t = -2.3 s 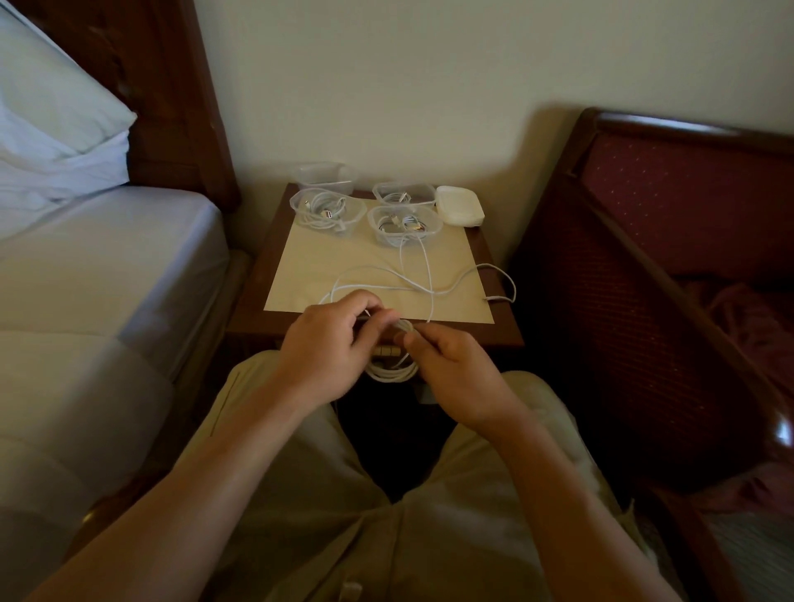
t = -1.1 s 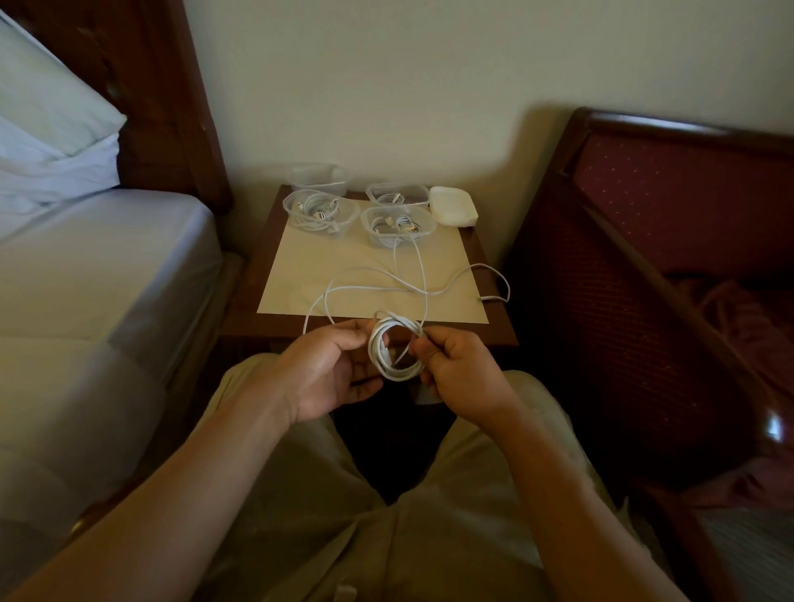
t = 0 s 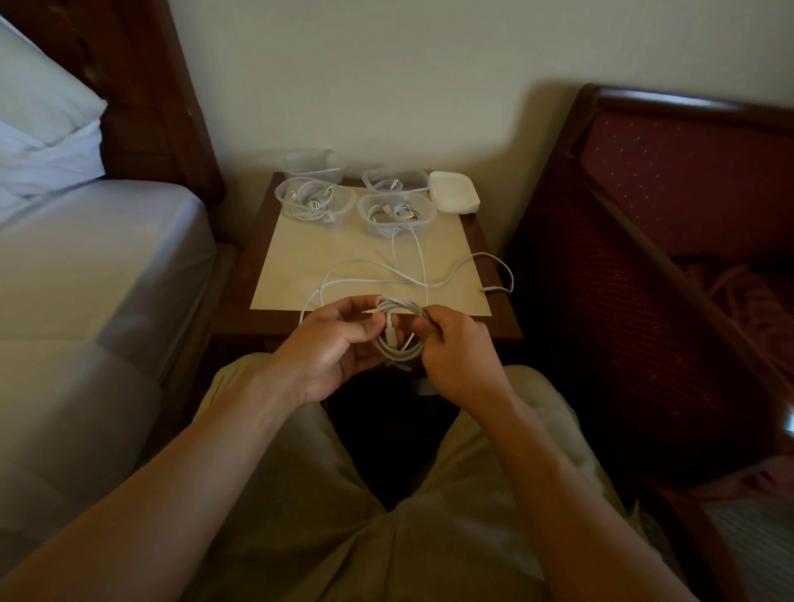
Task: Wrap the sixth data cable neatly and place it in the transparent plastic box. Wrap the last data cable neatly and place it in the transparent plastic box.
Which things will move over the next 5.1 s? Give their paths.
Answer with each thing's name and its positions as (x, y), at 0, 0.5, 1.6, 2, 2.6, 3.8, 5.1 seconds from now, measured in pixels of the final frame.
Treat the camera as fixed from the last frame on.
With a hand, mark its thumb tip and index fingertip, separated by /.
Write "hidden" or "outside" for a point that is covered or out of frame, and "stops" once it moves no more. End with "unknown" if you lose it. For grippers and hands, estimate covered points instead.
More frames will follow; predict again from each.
white data cable: (398, 330) (401, 332) (410, 319) (412, 308) (408, 193) (400, 184) (398, 181)
left hand: (387, 323)/(389, 302) (391, 320)/(405, 313) (388, 304)/(410, 307) (391, 290)/(413, 288) (394, 180)/(400, 170) (377, 178)/(371, 175) (414, 229)/(416, 232)
right hand: (422, 320)/(412, 339) (423, 321)/(414, 339) (427, 303)/(415, 317) (424, 290)/(410, 303) (425, 186)/(417, 189) (406, 172)/(417, 176) (445, 230)/(433, 225)

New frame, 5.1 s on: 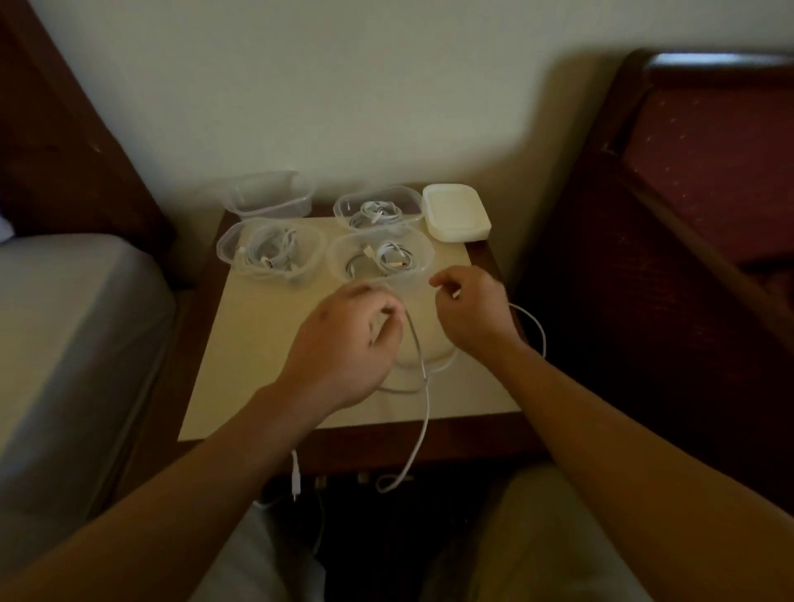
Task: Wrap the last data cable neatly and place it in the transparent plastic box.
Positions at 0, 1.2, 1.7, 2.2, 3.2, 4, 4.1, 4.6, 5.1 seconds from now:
white data cable: (295, 469) (247, 291) (303, 396) (315, 454) outside outside outside outside outside
left hand: (398, 314)/(402, 314) (224, 287)/(239, 282) (308, 337)/(320, 337) (251, 367)/(270, 370) (445, 596)/(491, 598) outside (385, 548)/(414, 532) outside outside
right hand: (446, 290)/(429, 282) (442, 394)/(439, 391) (419, 419)/(425, 368) (371, 517)/(356, 543) (515, 529)/(457, 573) outside outside (476, 523)/(427, 536) (412, 547)/outside

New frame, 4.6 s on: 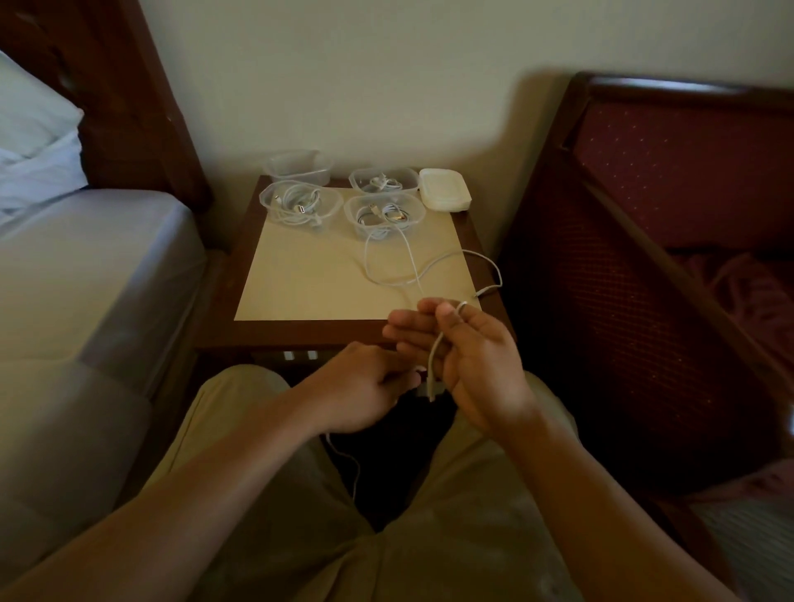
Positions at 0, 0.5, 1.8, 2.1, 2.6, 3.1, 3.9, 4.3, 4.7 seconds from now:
white data cable: (435, 345) (394, 358) (402, 385) (408, 364) (415, 339) (407, 360) (408, 390) (414, 342) (416, 333)
left hand: (421, 370)/(418, 396) (398, 353)/(399, 358) (396, 324)/(412, 344) (405, 340)/(421, 351) (408, 384)/(401, 394) (397, 331)/(417, 348) (405, 356)/(400, 357) (415, 302)/(422, 332) (414, 349)/(422, 374)
right hand: (441, 306)/(414, 311) (404, 338)/(398, 387) (400, 314)/(399, 345) (427, 288)/(406, 306) (399, 346)/(405, 368) (422, 298)/(403, 322) (399, 331)/(399, 373) (433, 281)/(412, 303) (427, 287)/(397, 299)

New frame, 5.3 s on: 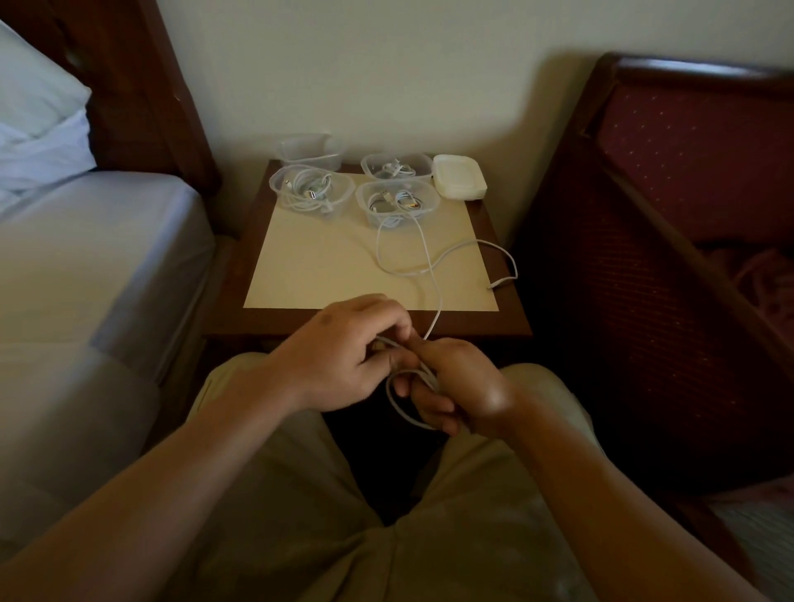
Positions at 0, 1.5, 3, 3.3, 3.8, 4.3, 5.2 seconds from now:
white data cable: (413, 385) (392, 364) (400, 358) (390, 349) (388, 360) (392, 364) (389, 345)
left hand: (412, 351)/(403, 341) (390, 303)/(379, 324) (393, 298)/(382, 337) (382, 284)/(377, 321) (397, 291)/(388, 325) (401, 297)/(389, 330) (395, 281)/(384, 317)
right hand: (407, 327)/(405, 393) (421, 350)/(396, 329) (409, 349)/(414, 346) (417, 315)/(391, 345) (419, 363)/(400, 364) (417, 370)/(403, 374) (423, 323)/(399, 327)

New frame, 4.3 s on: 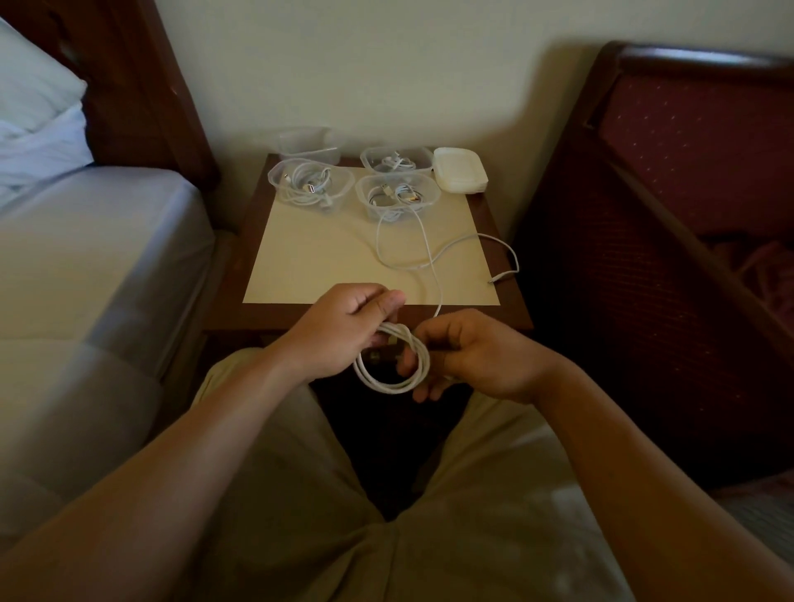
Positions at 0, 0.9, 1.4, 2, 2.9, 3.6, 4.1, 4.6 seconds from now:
white data cable: (392, 359) (389, 340) (400, 339) (401, 336) (400, 329) (405, 333) (411, 333) (410, 328)
left hand: (401, 291)/(389, 324) (394, 275)/(384, 311) (373, 302)/(396, 311) (382, 323)/(396, 305) (388, 313)/(399, 312) (394, 319)/(398, 286) (391, 306)/(385, 332) (379, 316)/(380, 323)
right hand: (417, 364)/(403, 369) (423, 317)/(399, 322) (433, 330)/(413, 341) (428, 319)/(408, 331) (428, 318)/(418, 336) (427, 322)/(424, 342) (433, 321)/(424, 329) (429, 325)/(423, 321)

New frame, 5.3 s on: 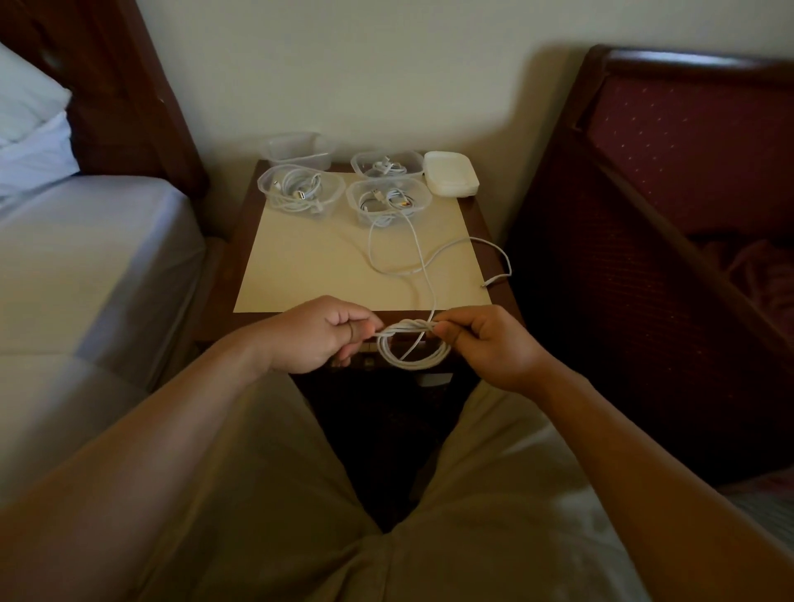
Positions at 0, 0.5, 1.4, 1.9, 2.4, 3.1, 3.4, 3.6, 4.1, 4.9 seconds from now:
white data cable: (413, 344) (395, 319) (368, 166) (339, 136) (308, 129) (296, 162) (293, 162) (300, 163) stops
white data cable: (422, 264) (422, 264) (422, 264) (422, 264) (422, 264) (422, 264) (422, 264) (422, 264) (422, 264) (398, 302)
left hand: (371, 325)/(390, 339) (365, 291)/(372, 305) (348, 153)/(353, 156) (284, 145)/(264, 144) (277, 151)/(268, 165) (258, 161)/(265, 161) (260, 160)/(264, 164) (281, 143)/(286, 135) (410, 253)/(426, 250) (386, 297)/(391, 298)
right hand: (436, 325)/(422, 335) (415, 319)/(412, 329) (391, 172)/(384, 173) (360, 142)/(354, 146) (322, 127)/(321, 129) (307, 160)/(312, 156) (312, 150)/(314, 147) (327, 125)/(326, 130) (462, 234)/(454, 214) (403, 297)/(403, 286)

